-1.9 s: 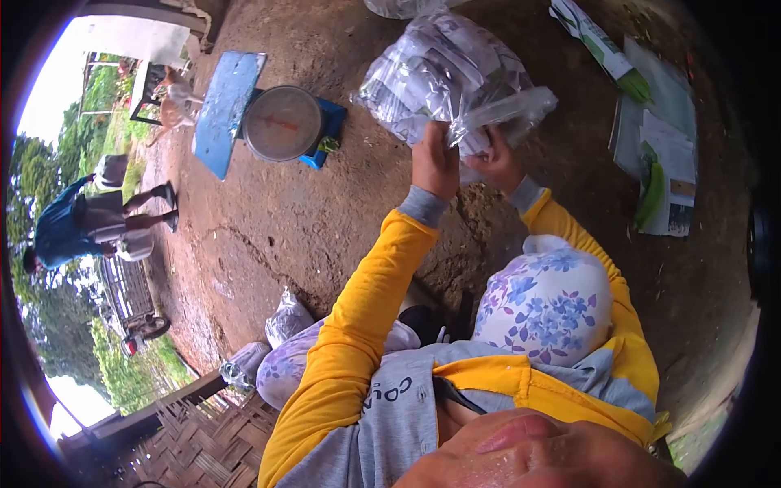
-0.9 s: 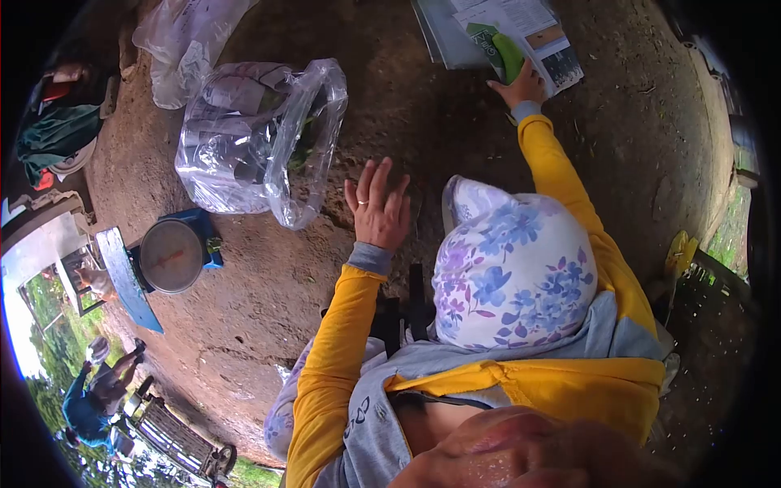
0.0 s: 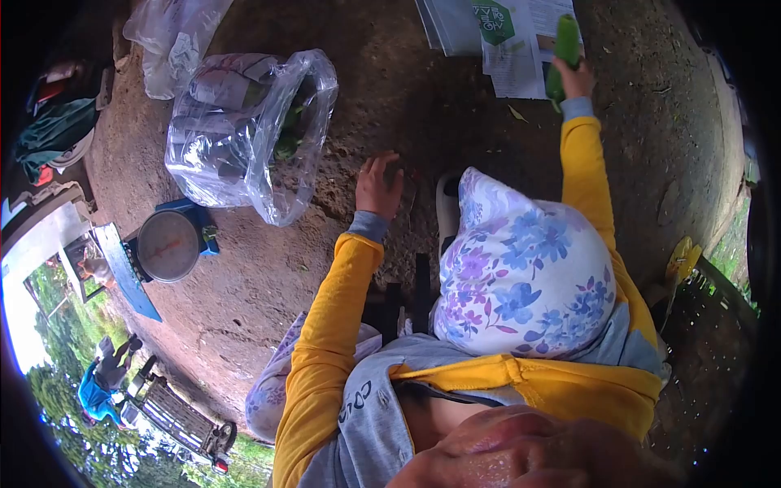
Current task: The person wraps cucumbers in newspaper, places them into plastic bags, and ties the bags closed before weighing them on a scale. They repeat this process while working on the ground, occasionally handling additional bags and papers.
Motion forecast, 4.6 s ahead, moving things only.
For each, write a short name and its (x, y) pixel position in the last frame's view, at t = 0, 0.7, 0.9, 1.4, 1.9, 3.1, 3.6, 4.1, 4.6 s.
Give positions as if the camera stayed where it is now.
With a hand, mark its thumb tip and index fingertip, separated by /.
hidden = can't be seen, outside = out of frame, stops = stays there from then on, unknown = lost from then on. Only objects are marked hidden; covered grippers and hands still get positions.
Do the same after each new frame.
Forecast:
clear plastic bag of wrapped cucumbers: (246, 132) (246, 132) (246, 132) (246, 132) (246, 132) (246, 132) (236, 129) (223, 131) (223, 125)
green cucumber: (564, 59) (517, 103) (480, 133) (429, 142) (405, 151) hidden hidden hidden hidden
newspaper sheet with green hexagon: (522, 46) (428, 80) (385, 124) (390, 136) (387, 130) (355, 135) (328, 130) hidden hidden
left hand: (398, 171)/(395, 156) (397, 183)/(382, 161) (396, 192)/(392, 164) (386, 200)/(392, 187) (379, 174)/(382, 165) (383, 105)/(374, 96) (250, 121)/(225, 99) (228, 112)/(219, 89) (246, 116)/(240, 96)
right hand: (553, 56)/(568, 57) (518, 96)/(509, 99) (474, 145)/(474, 147) (443, 158)/(437, 125) (426, 149)/(422, 127) (410, 163)/(415, 107) (383, 139)/(371, 112) (232, 113)/(231, 95) (226, 107)/(218, 84)

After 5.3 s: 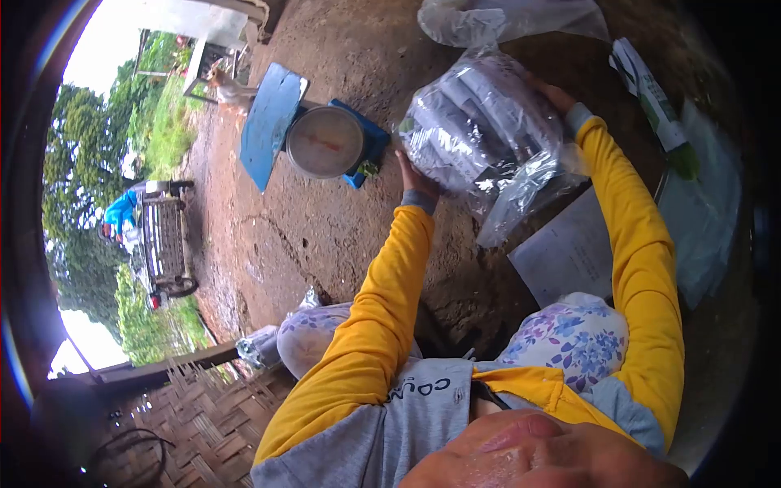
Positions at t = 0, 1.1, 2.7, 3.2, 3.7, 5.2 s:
clear plastic bag of wrapped cucumbers: (482, 132) (298, 87) (244, 146) (241, 154) (239, 139) (222, 153)
newspaper sheet with text and small dark photo: (567, 250) (567, 250) (567, 250) (567, 250) (580, 265) (650, 210)
left hand: (396, 151)/(427, 140) (186, 186)/(200, 159) (197, 193)/(214, 178) (212, 206)/(188, 200) (237, 186)/(204, 188) (188, 152)/(197, 155)
right hand: (527, 76)/(520, 89) (335, 24)/(361, 33) (493, 107)/(507, 97) (626, 247)/(641, 240) (619, 261)/(635, 252) (275, 164)/(293, 162)

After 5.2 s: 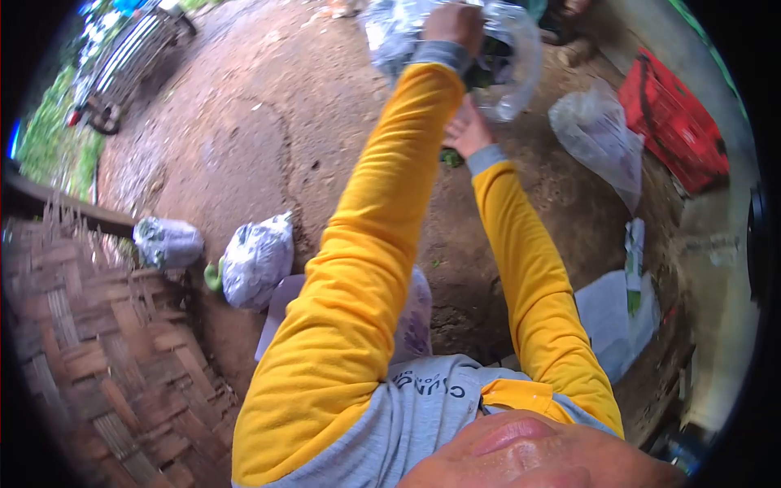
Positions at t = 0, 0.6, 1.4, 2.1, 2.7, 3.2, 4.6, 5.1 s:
clear plastic bag of wrapped cucumbers: (458, 43) (433, 47) (570, 261) (541, 265) (546, 259) (530, 263) (524, 275) (527, 274)
left hand: (481, 17)/(474, 25) outside/(493, 5) (544, 163)/(546, 171) (518, 206)/(520, 225) (534, 219)/(530, 241) (527, 212)/(517, 227) (569, 241)/(562, 234) (560, 251)/(546, 252)
right hand: (467, 98)/(452, 107) (485, 120)/(480, 133) (657, 287)/(643, 310) (615, 255)/(627, 255) (514, 220)/(516, 226) (600, 259)/(619, 258) (546, 250)/(548, 250) (591, 275)/(598, 257)

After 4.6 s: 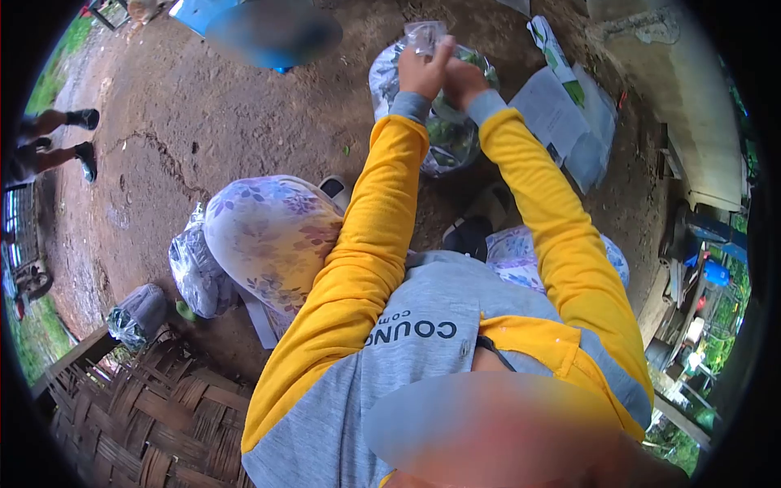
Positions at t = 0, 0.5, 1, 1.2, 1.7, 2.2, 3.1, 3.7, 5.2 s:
clear plastic bag of wrapped cucumbers: (433, 107) (437, 105) (435, 104) (429, 106) (431, 101) (428, 101) (418, 106) (421, 107) (417, 95)
left hand: (446, 39)/(438, 40) (451, 61)/(440, 72) (386, 43)/(402, 45) (417, 48)/(424, 54) (444, 52)/(443, 63) (432, 43)/(437, 59) (440, 62)/(431, 48) (420, 50)/(416, 42) (471, 97)/(462, 101)
right hand: (438, 71)/(442, 71) (495, 61)/(493, 42) (464, 50)/(461, 59) (440, 67)/(443, 68) (449, 83)/(437, 59) (450, 33)/(447, 29) (449, 57)/(438, 58) (433, 37)/(423, 43) (444, 5)/(442, 12)

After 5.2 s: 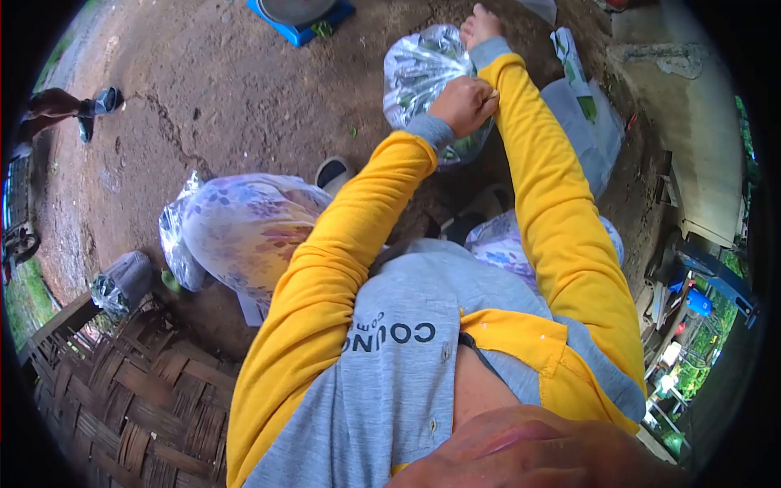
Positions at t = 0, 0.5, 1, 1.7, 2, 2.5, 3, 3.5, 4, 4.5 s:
clear plastic bag of wrapped cucumbers: (437, 88) hidden hidden (442, 111) (434, 105) (435, 98) (434, 101) (435, 99) stops

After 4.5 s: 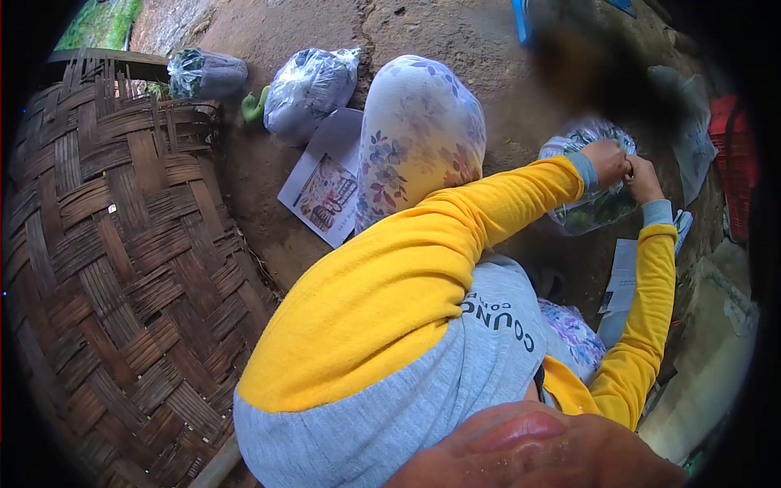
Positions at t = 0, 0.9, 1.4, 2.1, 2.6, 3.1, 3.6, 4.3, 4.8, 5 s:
clear plastic bag of wrapped cucumbers: (588, 181) (590, 174) (562, 169) (375, 22) (346, 15) stops
newspaper sheet with text and small dark photo: (622, 276) (622, 276) (622, 276) (622, 276) (622, 276) (622, 276) (622, 271) (634, 308) (611, 197) (604, 193)
newspaper sheet with large colour photo: (325, 181) (325, 181) (325, 181) (325, 181) (325, 181) (525, 186) (705, 224) (645, 217) (644, 196) (659, 206)
left hand: (620, 173)/(622, 173) (630, 189)/(619, 166) (602, 173)/(594, 150) outside (366, 110)/(378, 98) (390, 69)/(385, 63) (675, 93)/(661, 76) (604, 153)/(594, 151) (605, 151)/(595, 146) (620, 159)/(612, 156)
right hand: (626, 172)/(623, 166) (626, 203)/(618, 191) (585, 197)/(576, 180) (634, 180)/(631, 176) (648, 270)/(649, 261) (629, 283)/(632, 278) (628, 304)/(636, 309) (651, 336)/(649, 333) (630, 248)/(629, 252) (628, 244)/(630, 250)

